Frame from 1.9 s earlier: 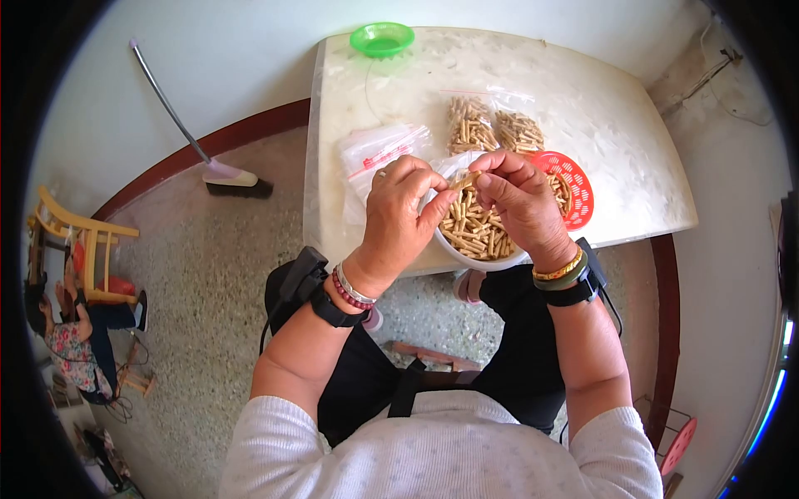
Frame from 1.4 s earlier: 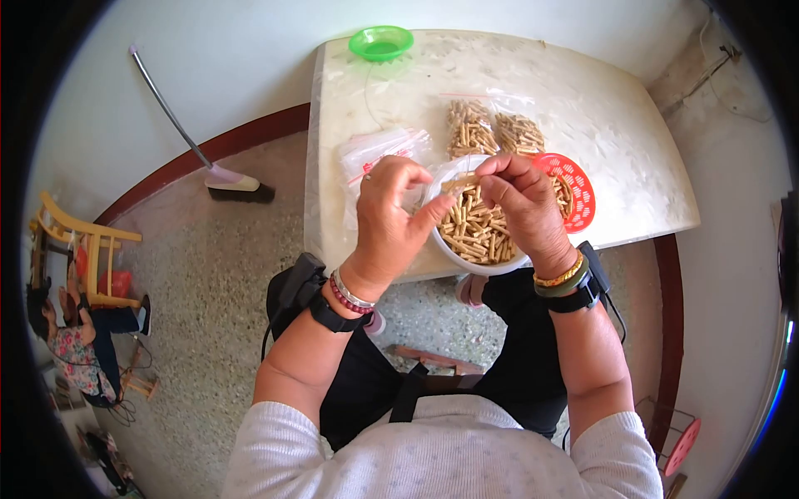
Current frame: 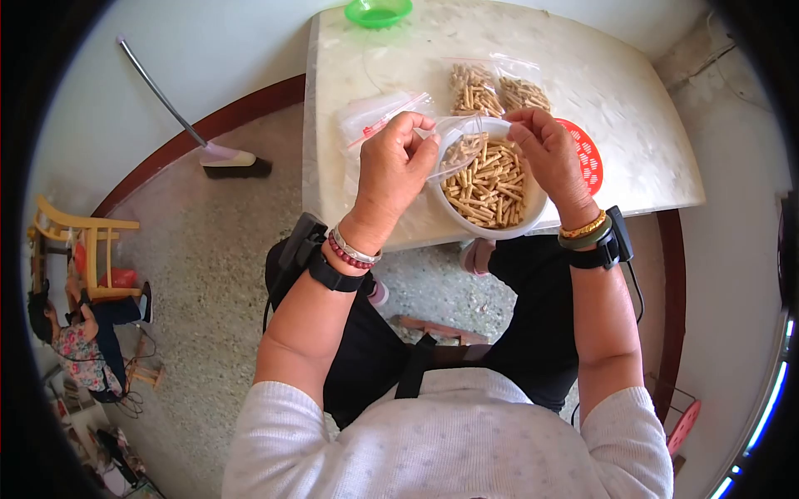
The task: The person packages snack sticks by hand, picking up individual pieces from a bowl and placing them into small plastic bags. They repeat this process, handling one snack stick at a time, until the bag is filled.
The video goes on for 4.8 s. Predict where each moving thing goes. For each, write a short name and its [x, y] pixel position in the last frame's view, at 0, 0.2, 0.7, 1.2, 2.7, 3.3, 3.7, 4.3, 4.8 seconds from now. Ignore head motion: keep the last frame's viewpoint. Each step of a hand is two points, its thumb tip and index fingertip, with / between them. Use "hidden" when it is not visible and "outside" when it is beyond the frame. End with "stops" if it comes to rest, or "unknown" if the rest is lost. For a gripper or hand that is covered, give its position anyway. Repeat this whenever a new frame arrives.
clear zip bag with a few snack sticks: [442, 151] [442, 160] [448, 159] [442, 157] [442, 157] [442, 157] [442, 157] [442, 157] [410, 164]
tan snack stick: hidden hidden hidden [518, 153] [532, 167] [496, 171] [491, 172] [492, 130] [422, 149]
left hand: [434, 137]/[430, 130] [435, 136]/[431, 127] [440, 136]/[435, 125] [523, 242]/[529, 236] [492, 180]/[487, 185] [478, 167]/[482, 173] [467, 163]/[483, 172] [438, 136]/[422, 132] [402, 120]/[401, 122]
right hand: [515, 124]/[509, 116] [513, 165]/[511, 160] [507, 191]/[507, 186] [517, 145]/[517, 150] [529, 142]/[519, 155] [507, 168]/[505, 170] [506, 168]/[502, 168] [512, 128]/[512, 127] [434, 145]/[430, 134]

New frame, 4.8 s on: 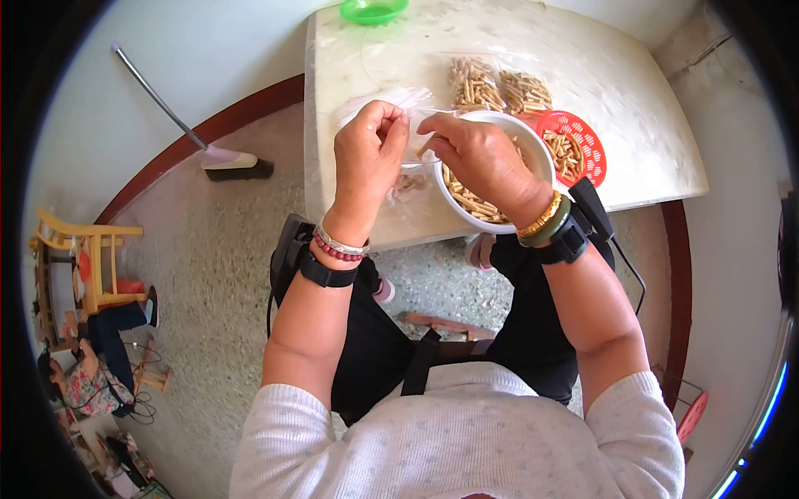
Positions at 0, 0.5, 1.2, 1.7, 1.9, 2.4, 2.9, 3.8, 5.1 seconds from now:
clear zip bag with a few snack sticks: [412, 162] [414, 158] [446, 148] [455, 122] [455, 122] [455, 122] [455, 122] [455, 122] [426, 155]
tan snack stick: hidden hidden hidden [512, 128] [481, 144] [469, 131] [474, 131] [461, 130] hidden
left hand: [403, 118]/[402, 120] [403, 120]/[401, 108] [438, 130]/[441, 111] [468, 140]/[462, 131] [486, 155]/[469, 147] [451, 143]/[440, 135] [457, 137]/[436, 128] [448, 134]/[441, 131] [419, 126]/[415, 127]
right hand: [437, 143]/[432, 131] [448, 127]/[441, 120] [511, 105]/[488, 91] [537, 94]/[498, 67] [503, 109]/[466, 82] [517, 104]/[495, 116] [495, 123]/[489, 140] [492, 125]/[478, 131] [495, 116]/[496, 104]

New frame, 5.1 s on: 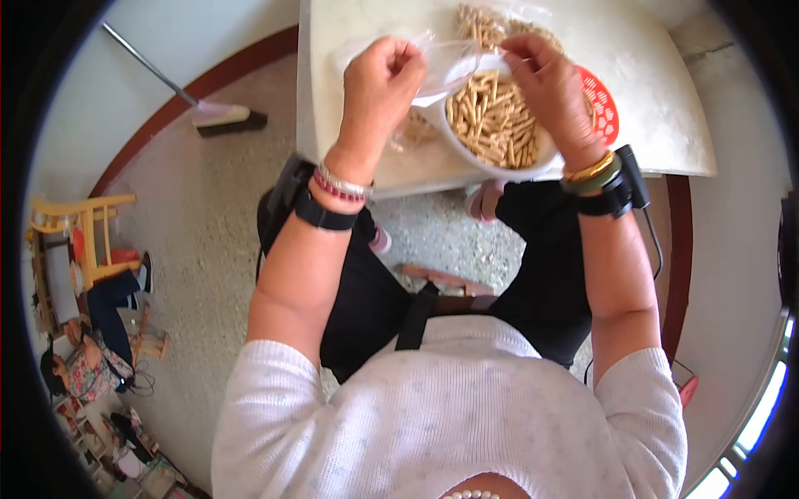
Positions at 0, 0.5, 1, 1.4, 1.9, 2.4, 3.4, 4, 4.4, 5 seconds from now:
clear zip bag with a few snack sticks: [429, 90] [431, 111] [442, 98] [451, 78] hidden hidden [467, 87] [467, 87] [467, 87] [453, 89]
tan snack stick: hidden hidden hidden [526, 91] [508, 78] [489, 73] [481, 72] [471, 70] [475, 70] [486, 66]
tan snack stick: hidden hidden hidden [544, 61] [548, 60] [544, 65] [534, 76] [537, 75] [538, 75] [534, 62]
left hand: [422, 59]/[418, 61] [438, 64]/[435, 65] [441, 68]/[438, 67] [462, 60]/[464, 45] [507, 93]/[489, 93] [481, 80]/[474, 72] [459, 69]/[455, 81] [454, 74]/[454, 64] [458, 75]/[460, 60] [451, 78]/[439, 71]
right hand: [507, 55]/[508, 44] [487, 142]/[488, 128] [502, 131]/[500, 126] [536, 74]/[527, 73] [529, 68]/[526, 64] [532, 73]/[523, 68] [499, 79]/[489, 64] [508, 69]/[498, 73] [505, 67]/[500, 83] [512, 68]/[516, 62]

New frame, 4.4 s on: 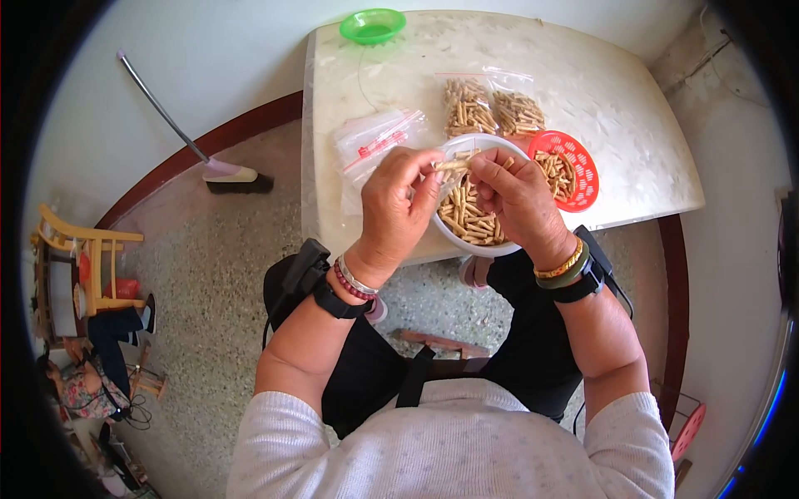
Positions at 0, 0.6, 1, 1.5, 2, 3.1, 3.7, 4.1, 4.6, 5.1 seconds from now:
clear zip bag with a few snack sticks: [447, 182] [436, 178] [402, 184] [407, 170] [432, 192] [432, 192] [432, 192] [439, 186] [415, 172] [424, 168]
tan snack stick: [452, 165] [462, 158] [411, 172] hidden hidden hidden hidden hidden hidden hidden
tan snack stick: [508, 162] [505, 150] [502, 142] [499, 132] [506, 140] [428, 152] hidden hidden hidden hidden
left hand: [437, 171]/[438, 157] [434, 168]/[423, 161] [402, 148]/[402, 153] [400, 147]/[396, 149] [423, 153]/[418, 143] [416, 152]/[418, 149] [436, 162]/[422, 149] [444, 188]/[432, 184] [406, 151]/[404, 155] [419, 155]/[415, 155]
right hand: [478, 159]/[475, 173] [485, 158]/[489, 151] [425, 166]/[426, 159] [465, 126]/[454, 119] [506, 152]/[488, 135] [465, 160]/[460, 154] [493, 139]/[491, 143] [489, 179]/[498, 174] [449, 157]/[441, 141] [495, 185]/[491, 180]

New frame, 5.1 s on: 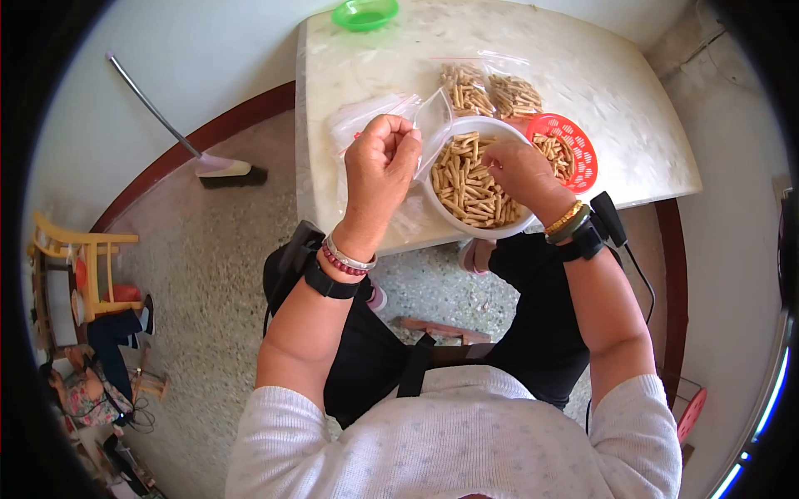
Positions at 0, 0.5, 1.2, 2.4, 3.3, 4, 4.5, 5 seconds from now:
clear zip bag with a few snack sticks: [424, 147] [447, 146] [421, 129] [421, 129] [421, 129] [421, 129] [394, 164] [400, 156]
tan snack stick: hidden hidden [494, 139] [463, 147] [453, 144] [461, 125] [407, 136] [412, 147]
left hand: [418, 135]/[414, 135] [435, 157]/[432, 137] [451, 155]/[451, 146] [447, 153]/[447, 146] [437, 153]/[437, 139] [428, 141]/[412, 131] [395, 120]/[398, 126] [400, 129]/[398, 125]
right hand: [494, 166]/[490, 162] [488, 181]/[482, 177] [496, 145]/[489, 145] [479, 145]/[476, 155] [488, 133]/[471, 136] [479, 129]/[484, 129] [423, 133]/[426, 123] [448, 122]/[437, 109]

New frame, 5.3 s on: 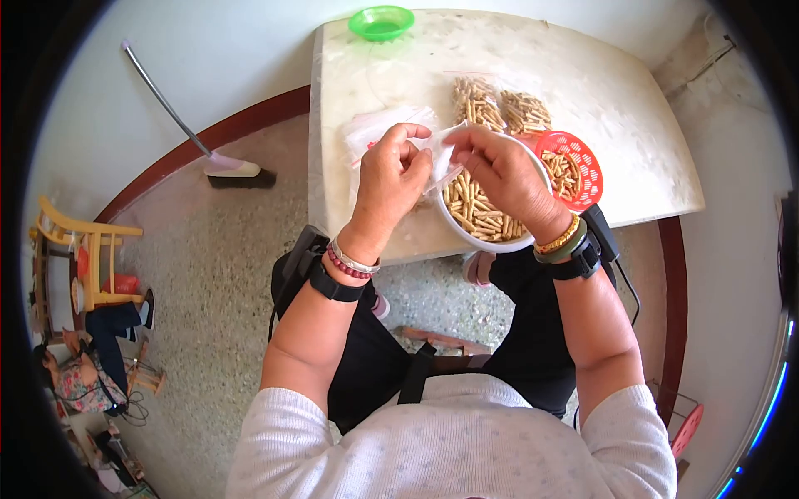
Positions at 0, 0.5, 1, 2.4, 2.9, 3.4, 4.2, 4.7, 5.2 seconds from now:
clear zip bag with a few snack sticks: [436, 167] [448, 164] [444, 187] [452, 172] [421, 178] [415, 173] [438, 179] [444, 186] [437, 187]
tan snack stick: hidden hidden [457, 162] [482, 151] [435, 156] hidden hidden hidden hidden
left hand: [427, 153]/[427, 137] [438, 147]/[432, 134] [447, 150]/[442, 145] [451, 167]/[444, 163] [419, 141]/[418, 143] [403, 138]/[403, 134] [439, 159]/[436, 145] [451, 169]/[445, 151] [434, 149]/[437, 142]
right hand: [462, 154]/[450, 145] [502, 148]/[495, 106] [459, 171]/[459, 107] [501, 157]/[509, 152] [446, 151]/[451, 144] [449, 138]/[443, 129] [496, 186]/[489, 186] [494, 183]/[481, 177] [499, 174]/[498, 167]

